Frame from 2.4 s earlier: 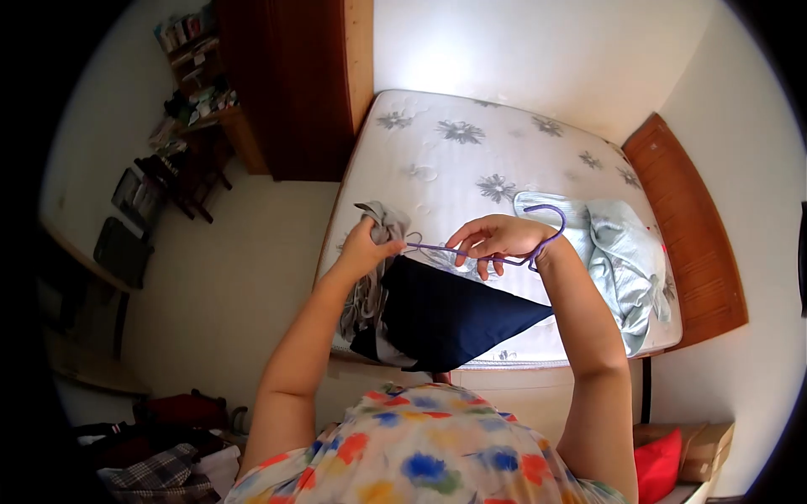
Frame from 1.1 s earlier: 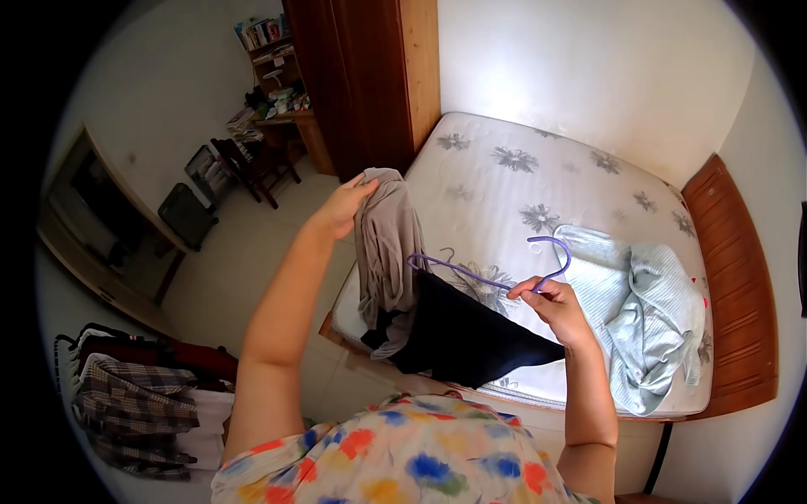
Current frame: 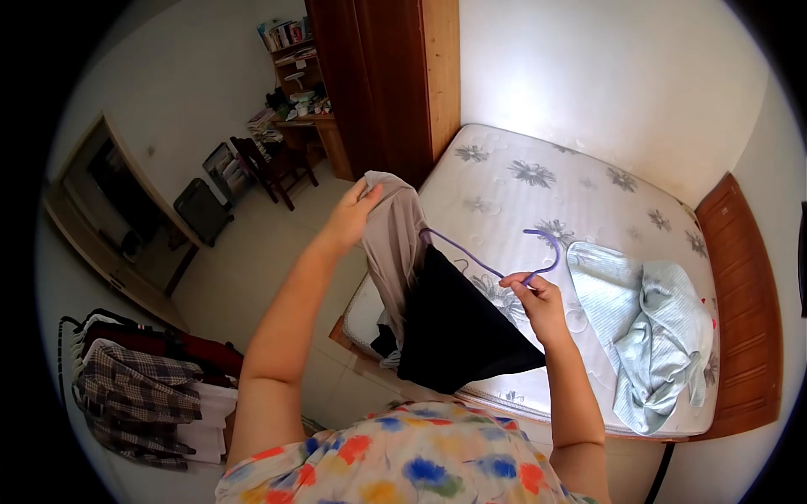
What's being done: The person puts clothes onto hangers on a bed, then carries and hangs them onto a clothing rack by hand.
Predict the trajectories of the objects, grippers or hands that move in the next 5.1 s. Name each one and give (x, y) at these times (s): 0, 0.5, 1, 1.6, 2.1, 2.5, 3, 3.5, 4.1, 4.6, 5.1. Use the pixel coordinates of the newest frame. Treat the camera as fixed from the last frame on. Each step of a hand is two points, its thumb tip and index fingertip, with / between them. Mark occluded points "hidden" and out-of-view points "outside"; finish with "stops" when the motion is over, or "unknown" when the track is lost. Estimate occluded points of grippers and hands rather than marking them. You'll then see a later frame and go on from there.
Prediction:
gray cardigan: (393, 239) (417, 237) (428, 261) (405, 259) (406, 267) (437, 259) (434, 253) (439, 220) (490, 231) (416, 279) (432, 300)
thick purple hanger: (517, 280) (499, 267) (497, 263) (453, 239) (449, 251) (407, 245) (398, 237) (389, 190) (425, 209) (399, 203) (389, 215)
navy garment: (456, 328) (438, 340) (442, 328) (457, 329) (463, 323) (444, 318) (430, 316) (437, 302) (424, 302) (390, 294) (387, 302)
left hand: (379, 182)/(389, 181) (460, 282)/(448, 266) (415, 241)/(419, 211) (404, 213)/(404, 206) (400, 220)/(400, 216) (363, 232)/(362, 228) (349, 234)/(346, 233) (338, 206)/(336, 204) (368, 212)/(363, 210) (351, 218)/(349, 215) (343, 225)/(341, 223)
right hand: (513, 283)/(504, 283) (483, 274)/(478, 268) (482, 265)/(474, 261) (497, 302)/(488, 288) (454, 320)/(448, 304) (533, 250)/(532, 246) (542, 233)/(535, 230) (561, 173)/(554, 177) (567, 160)/(534, 177) (461, 183)/(460, 178) (491, 266)/(499, 275)

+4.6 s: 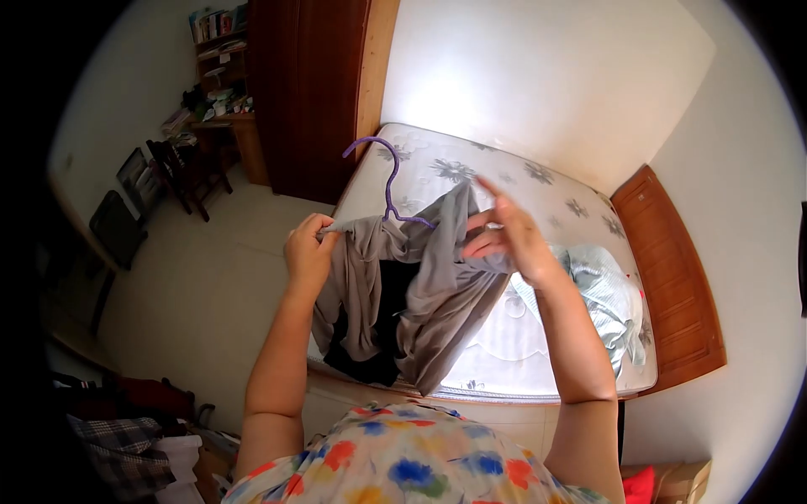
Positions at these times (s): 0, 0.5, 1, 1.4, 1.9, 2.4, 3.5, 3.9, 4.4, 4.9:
gray cardigan: (435, 290) (439, 308) (444, 303) (432, 313) (442, 308) (448, 289) (304, 281) (280, 313) (295, 313) (327, 268)
thick purple hanger: (391, 212) (381, 225) (399, 250) (386, 228) (413, 204) (435, 156) (218, 182) (192, 235) (225, 274) (265, 266)
navy garment: (391, 309) (389, 317) (393, 328) (389, 316) (403, 310) (404, 283) (259, 305) (248, 344) (263, 321) hidden
black camisole: hidden hidden hidden hidden hidden hidden hidden (333, 340) (333, 340) (376, 291)
left hand: (337, 230)/(333, 227) (328, 237)/(324, 235) (340, 250)/(336, 247) (333, 241)/(329, 238) (357, 210)/(354, 204) (344, 239)/(347, 224) (216, 213)/(182, 189) (208, 250)/(221, 242) (243, 280)/(249, 278) (286, 272)/(284, 276)
right hand: (500, 198)/(478, 189) (488, 269)/(491, 276) (446, 160)/(436, 151) (448, 273)/(449, 264) (469, 252)/(471, 245) (480, 206)/(486, 205) (285, 189)/(291, 194) (253, 253)/(254, 244) (354, 270)/(352, 267) (409, 298)/(417, 289)

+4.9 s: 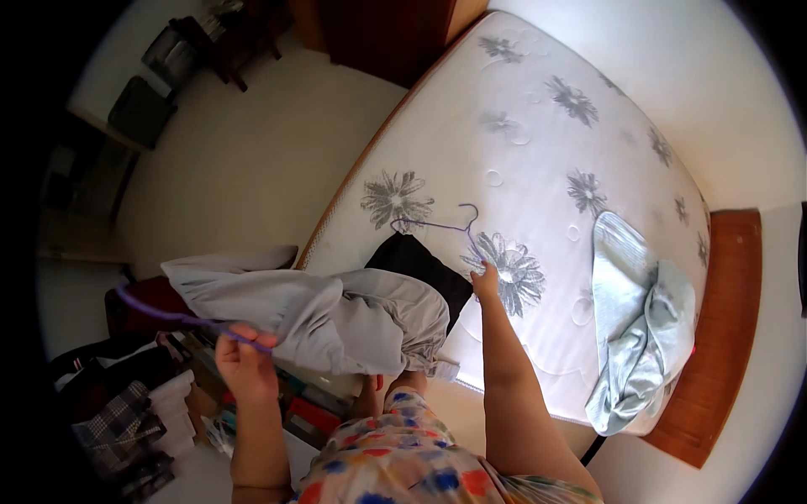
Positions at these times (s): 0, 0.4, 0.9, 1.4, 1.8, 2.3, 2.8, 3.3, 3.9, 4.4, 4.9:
gray cardigan: (334, 318) (326, 291) (261, 337) hidden hidden hidden hidden hidden hidden (136, 502) hidden
thick purple hanger: (208, 325) (202, 315) (151, 378) hidden hidden hidden hidden hidden hidden hidden hidden
thin purple hanger: (465, 229) (460, 230) (384, 202) (105, 399) hidden hidden hidden hidden hidden hidden hidden
black camisole: (426, 268) (420, 268) (375, 253) hidden outside hidden hidden hidden hidden hidden hidden
left hand: (245, 344)/(248, 331) (253, 325)/(253, 319) (181, 391)/(186, 376) unknown
right hand: (469, 272)/(483, 261) (460, 247)/(466, 246) (407, 221)/(409, 220) (128, 398)/(129, 374) unknown

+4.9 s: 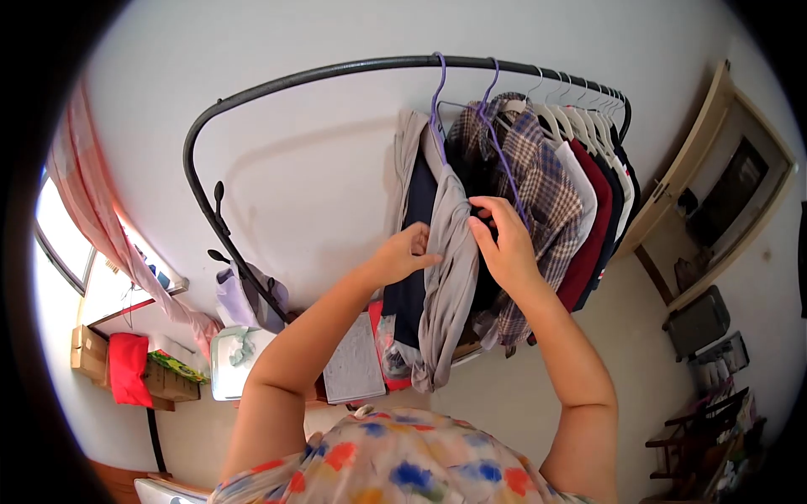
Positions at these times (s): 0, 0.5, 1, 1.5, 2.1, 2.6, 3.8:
gray cardigan: (448, 271) (422, 257) (429, 245) (444, 259) (437, 254) (408, 251) (290, 502)
left hand: (439, 252)/(437, 244) (382, 169)/(389, 172) (394, 141)/(395, 142) (422, 147)/(412, 136) (406, 177)/(400, 174) (392, 213)/(386, 201) outside
right hand: (474, 223)/(477, 204) (455, 252)/(471, 241) (446, 202)/(460, 187) (457, 179)/(469, 167) (438, 142)/(451, 131) (458, 236)/(475, 207) outside

